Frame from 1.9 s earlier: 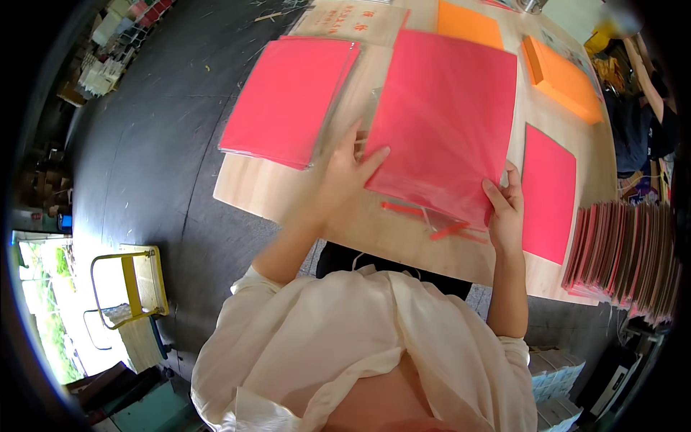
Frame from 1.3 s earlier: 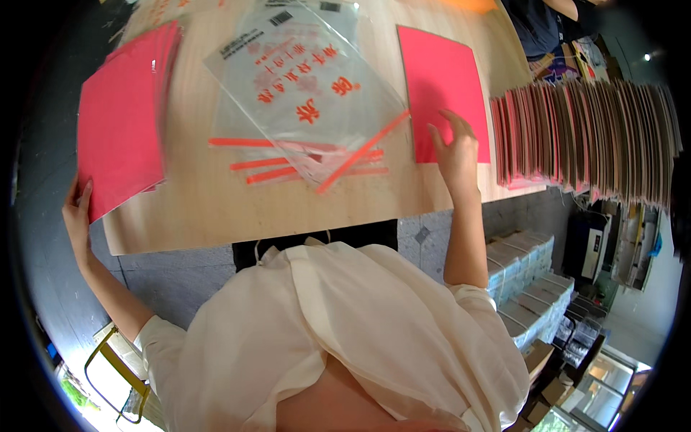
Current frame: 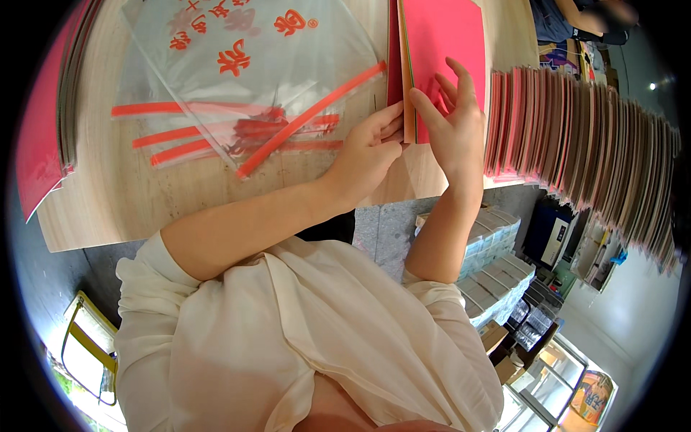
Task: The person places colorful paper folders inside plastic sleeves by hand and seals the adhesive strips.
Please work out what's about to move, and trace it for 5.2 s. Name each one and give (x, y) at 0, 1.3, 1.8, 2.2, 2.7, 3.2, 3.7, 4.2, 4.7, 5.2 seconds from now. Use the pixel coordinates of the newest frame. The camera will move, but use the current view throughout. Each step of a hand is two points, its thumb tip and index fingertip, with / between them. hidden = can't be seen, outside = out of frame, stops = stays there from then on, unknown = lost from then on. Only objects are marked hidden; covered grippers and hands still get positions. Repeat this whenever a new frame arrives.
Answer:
red-topped set of colored sheets: (444, 63) (455, 63) (447, 64) (452, 55) (241, 23) (211, 44) (199, 34) (196, 16) (188, 12) (118, 10)
left hand: (404, 147)/(414, 99) (417, 153)/(429, 105) (424, 112)/(427, 101) (418, 98)/(409, 70) (178, 111)/(170, 60) (247, 160)/(244, 90) (246, 162)/(245, 96) (231, 170)/(241, 128) (223, 164)/(234, 124) (145, 157)/(132, 121)
right hand: (415, 92)/(451, 63) (443, 91)/(464, 67) (429, 95)/(461, 68) (473, 101)/(493, 78) (351, 60)/(361, 24) (313, 62)/(322, 37) outside outside outside unknown

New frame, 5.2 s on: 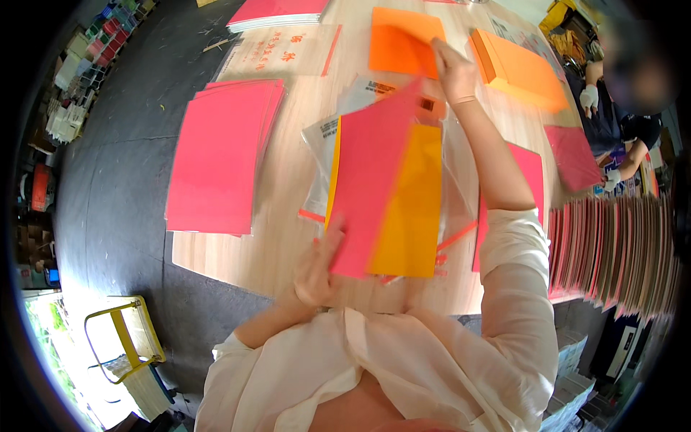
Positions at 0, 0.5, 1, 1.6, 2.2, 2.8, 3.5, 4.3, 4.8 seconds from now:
red-topped set of colored sheets: (378, 194) (367, 190) (380, 202) (380, 200) (414, 163) (419, 131) (488, 191) (483, 237) (465, 267)
orange paper sheet: (416, 32) (401, 205) (432, 230) (435, 235) hidden hidden hidden hidden hidden
clear printed plastic sleeve: (320, 143) (320, 143) (320, 143) (320, 143) hidden hidden (377, 183) (372, 156) (374, 154)
left hand: (331, 254)/(334, 232) (313, 242)/(316, 225) (361, 273)/(381, 257) (352, 234)/(353, 207) (358, 181)/(332, 153) (363, 163)/(361, 138) (395, 187)/(397, 160) (384, 176)/(391, 142) (384, 184)/(397, 158)
right hand: (436, 55)/(432, 46) (367, 283)/(362, 264) (461, 217)/(456, 204) (427, 207)/(433, 193) (459, 202)/(476, 176) (453, 189)/(462, 169) (506, 242)/(516, 224) (518, 286)/(521, 270) (512, 302)/(516, 284)

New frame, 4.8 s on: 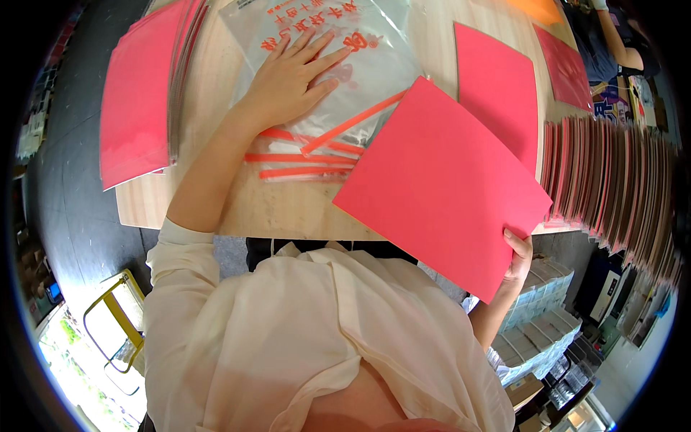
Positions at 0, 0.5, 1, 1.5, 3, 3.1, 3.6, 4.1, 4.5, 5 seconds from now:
red-topped set of colored sheets: (445, 184) (440, 188) (438, 190) (422, 188) (422, 158) (422, 158) (423, 156) (423, 157) (424, 149) (390, 116)
clear printed plastic sleeve: (322, 52) (323, 50) (321, 50) (322, 49) (317, 48) (317, 49) (318, 49) (316, 51) (314, 52) (326, 68)
left hand: (333, 82)/(348, 50) (337, 87)/(358, 67) (336, 83)/(356, 66) (335, 79)/(356, 66) (340, 84)/(361, 70) (340, 84)/(362, 69) (343, 85)/(362, 69) (349, 91)/(368, 63) (364, 109)/(383, 75) (395, 135)/(411, 88)
right hand: (504, 229)/(507, 207) (501, 234)/(504, 213) (499, 231)/(500, 211) (491, 220)/(489, 199) (474, 214)/(479, 198) (473, 214)/(478, 198) (474, 213)/(479, 197) (469, 210)/(470, 195) (464, 200)/(466, 184) (453, 157)/(451, 142)

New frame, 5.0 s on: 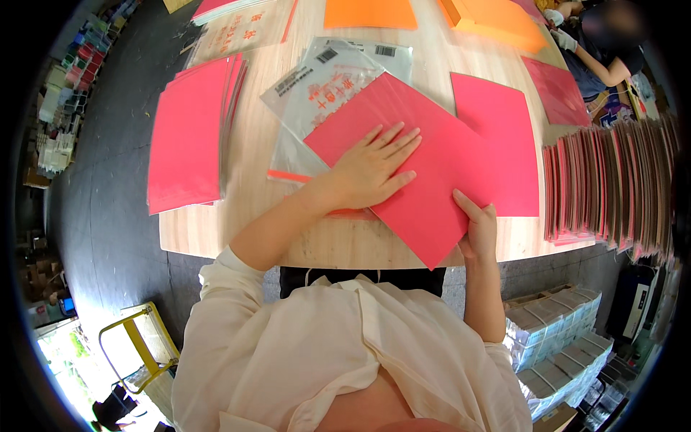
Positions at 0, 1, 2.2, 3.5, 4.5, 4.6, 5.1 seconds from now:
red-topped set of colored sheets: (405, 162) (353, 52) (358, 142) (361, 150) stops
clear printed plastic sleeve: (351, 124) (344, 50) (342, 152) (342, 161) (358, 160) stops
red adhesive backing strip: hidden outside (341, 225) (346, 237) (492, 301) (463, 282) hidden
left hand: (409, 177)/(419, 137) (267, 0)/outside (294, 217)/(281, 189) (291, 212)/(279, 190) (287, 220)/(284, 206) stops
right hand: (459, 191)/(458, 179) (435, 2)/outside (361, 203)/(349, 187) (302, 223)/(300, 218) (534, 319)/(540, 319) (490, 309)/(492, 302) (418, 237)/(419, 226)

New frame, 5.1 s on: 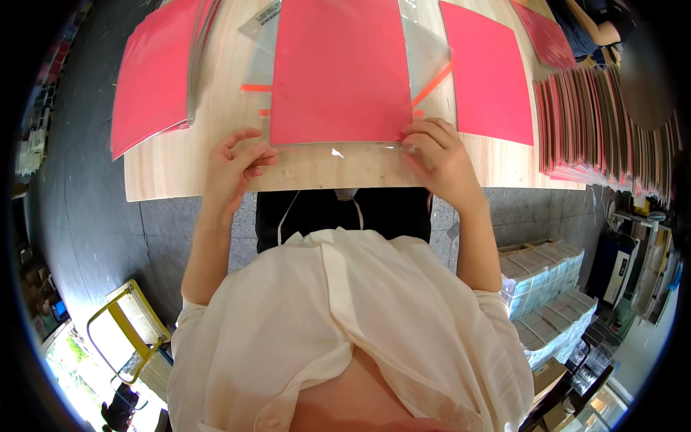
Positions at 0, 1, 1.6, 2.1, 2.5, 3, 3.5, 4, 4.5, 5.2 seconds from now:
red-topped set of colored sheets: (341, 67) (344, 69) (344, 67) (346, 64) (291, 13) (170, 79) (179, 70) stops
clear printed plastic sleeve: (341, 69) (343, 68) (344, 66) (345, 63) (288, 11) (170, 79) (179, 70) stops
clear printed plastic sleeve: (429, 59) (429, 59) (429, 59) (429, 59) (390, 52) (344, 46) (352, 54) (348, 55) (350, 64) (352, 64)
left hand: (259, 142)/(259, 129) (274, 136)/(267, 115) (329, 169)/(342, 124) (321, 157)/(331, 115) (218, 76)/(207, 54) (125, 126)/(119, 113) (180, 92)/(172, 70) (325, 75)/(314, 45) (313, 62)/(313, 39) (309, 62)/(313, 38)
right hand: (409, 154)/(411, 139) (413, 128)/(418, 123) (419, 147)/(420, 117) (415, 82)/(415, 69) (381, 37)/(373, 10) (382, 91)/(369, 65) (469, 92)/(491, 69) (457, 88)/(486, 66) (468, 85)/(482, 61) (464, 93)/(470, 75)

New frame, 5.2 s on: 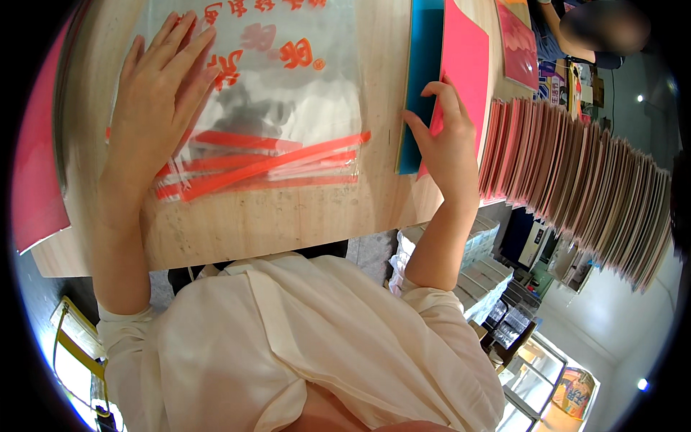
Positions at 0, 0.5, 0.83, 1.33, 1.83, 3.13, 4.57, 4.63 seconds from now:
red-topped set of colored sheets: (459, 86) (458, 88) (459, 88) (458, 87) (458, 87) (462, 81) outside outside
right hand: (411, 115)/(427, 94) (412, 118)/(423, 103) (411, 120)/(427, 106) (414, 120)/(421, 100) (415, 123)/(421, 103) (426, 126)/(429, 102) (368, 67)/(397, 25) (362, 55)/(382, 16)

